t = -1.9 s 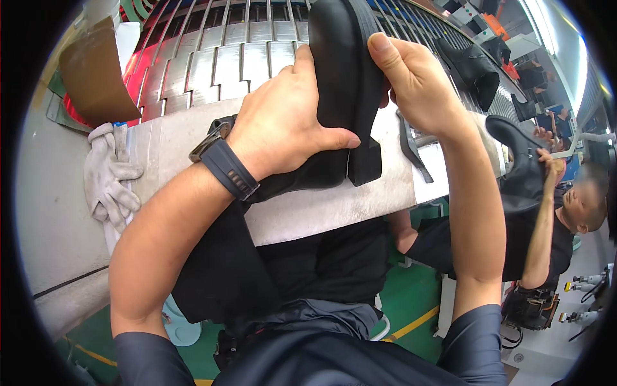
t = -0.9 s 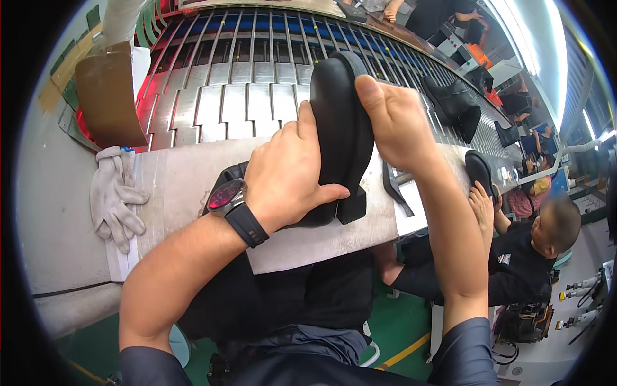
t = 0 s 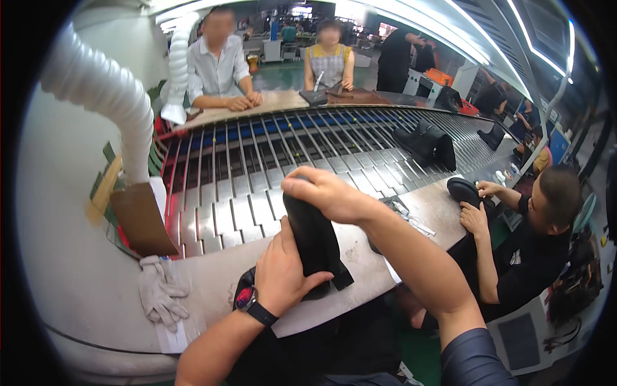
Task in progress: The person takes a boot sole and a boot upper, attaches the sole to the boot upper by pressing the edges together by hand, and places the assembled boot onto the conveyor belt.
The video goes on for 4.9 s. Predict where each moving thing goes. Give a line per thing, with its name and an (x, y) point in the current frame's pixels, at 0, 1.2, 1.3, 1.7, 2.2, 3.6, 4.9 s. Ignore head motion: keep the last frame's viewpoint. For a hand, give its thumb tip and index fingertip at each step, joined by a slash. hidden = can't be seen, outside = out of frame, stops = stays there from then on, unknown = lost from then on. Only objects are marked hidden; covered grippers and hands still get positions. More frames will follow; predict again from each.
black leather zip boot with sole: (310, 256) (270, 355) (266, 358) (266, 306) (271, 268) (270, 260) (274, 263)
left hand: (325, 273)/(286, 211) (223, 275)/(234, 257) (237, 285)/(249, 272) (233, 279)/(221, 257) (277, 232)/(237, 223) (276, 218)/(244, 217) (284, 231)/(256, 210)
right hand: (283, 183)/(285, 186) (296, 377)/(261, 353) outside/(281, 368) (372, 312)/(324, 265) (334, 244)/(305, 245) (336, 248)/(311, 243) (324, 173)/(304, 168)

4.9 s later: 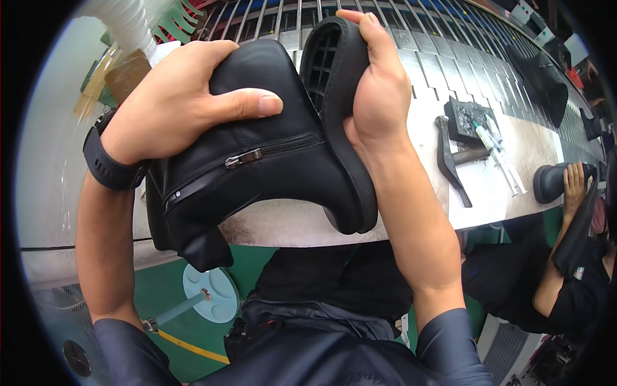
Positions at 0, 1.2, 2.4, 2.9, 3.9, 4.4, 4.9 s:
black leather zip boot with sole: (255, 154) (261, 165) (428, 249) (467, 267) (439, 270) (380, 333) (377, 306)
left hand: (269, 103)/(244, 68) (295, 122)/(241, 76) (352, 271)/(372, 126) (408, 309)/(411, 233) (394, 330)/(430, 262) (366, 360)/(387, 346) (396, 350)/(403, 330)
right hand: (373, 21)/(342, 13) (320, 19)/(302, 25) (501, 220)/(501, 152) (551, 213)/(540, 190) (460, 332)/(555, 210) (481, 324)/(515, 272) (497, 296)/(526, 254)

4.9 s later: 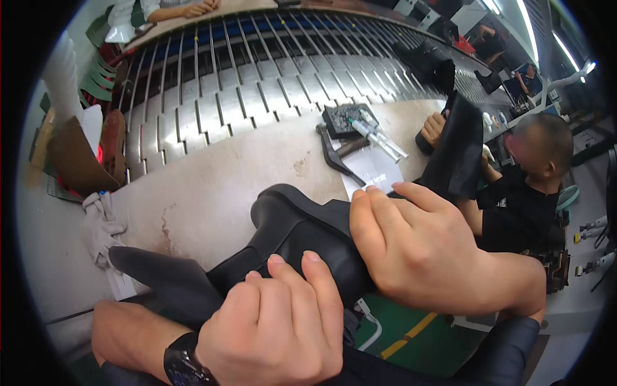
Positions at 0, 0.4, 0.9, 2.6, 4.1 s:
black leather zip boot with sole: (280, 251) (219, 235) (227, 246) (231, 239) (230, 245)
left hand: (309, 279)/(295, 253) (260, 257)/(255, 231) (276, 254)/(249, 189) (318, 245)/(260, 186) (296, 213)/(251, 172)
right hand: (375, 227)/(370, 189) (297, 243)/(292, 205) (298, 228)/(298, 208) (282, 188)/(294, 196) (226, 142)/(240, 154)

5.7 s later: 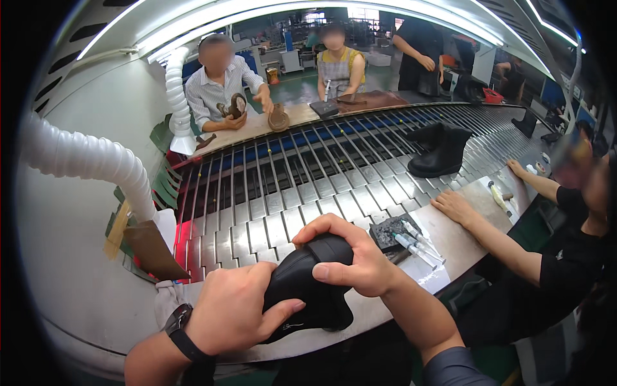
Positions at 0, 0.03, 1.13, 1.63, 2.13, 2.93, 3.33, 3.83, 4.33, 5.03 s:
black leather zip boot with sole: (299, 294) (301, 293) (310, 267) (298, 281) (294, 281) (300, 285) (302, 283) (317, 281) (303, 284) (301, 283)
left hand: (298, 305)/(272, 274) (298, 306)/(273, 275) (286, 267)/(308, 251) (286, 321)/(259, 276) (292, 341)/(254, 293) (286, 332)/(259, 282) (288, 333)/(258, 283) (310, 329)/(278, 292) (301, 332)/(259, 298) (298, 334)/(258, 298)
right hand: (311, 263)/(304, 240) (314, 266)/(305, 240) (334, 283)/(361, 245) (317, 322)/(330, 282) (308, 333)/(336, 290) (323, 293)/(316, 289) (324, 298)/(318, 288) (346, 307)/(342, 279) (316, 331)/(330, 288) (313, 330)/(324, 296)

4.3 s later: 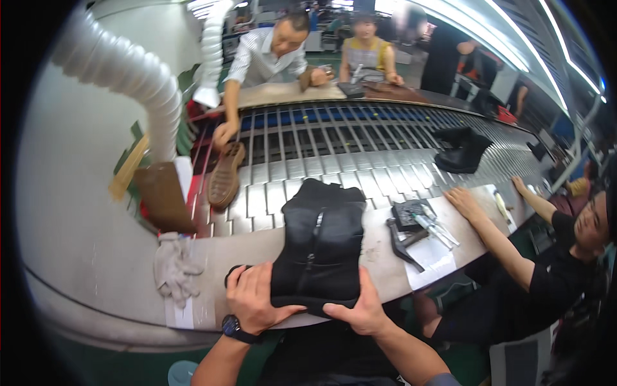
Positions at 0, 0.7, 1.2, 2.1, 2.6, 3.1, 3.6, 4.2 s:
black leather zip boot with sole: (316, 253) (314, 251) (314, 261) (323, 354) (313, 353) (321, 371) stops
left hand: (305, 304)/(268, 262) (302, 306)/(266, 262) (259, 282)/(238, 253) (293, 312)/(278, 268) (292, 309)/(271, 282) (335, 340)/(335, 310) (338, 341)/(333, 315) (345, 338)/(340, 314)
right hand: (324, 304)/(342, 261) (323, 301)/(335, 268) (322, 310)/(333, 281) (318, 362)/(312, 349) (324, 355)/(329, 334) (354, 317)/(343, 339) (357, 323)/(332, 337) (345, 324)/(355, 332)

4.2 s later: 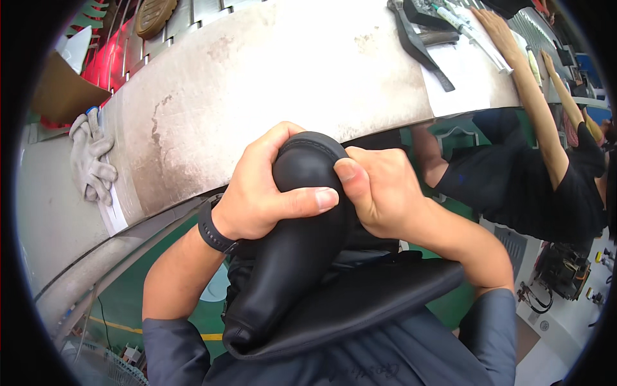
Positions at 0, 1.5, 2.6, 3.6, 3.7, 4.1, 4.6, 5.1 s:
black leather zip boot with sole: (304, 261) (315, 187) hidden outside stops
left hand: (331, 196)/(320, 146) (186, 23)/(255, 23) (176, 12)/outside (271, 89)/(272, 76) (237, 120)/(235, 105) (165, 156)/(162, 160) (159, 156)/(157, 160) (161, 165)/(160, 169)
right hand: (331, 166)/(348, 179) (336, 197)/(340, 163) unknown

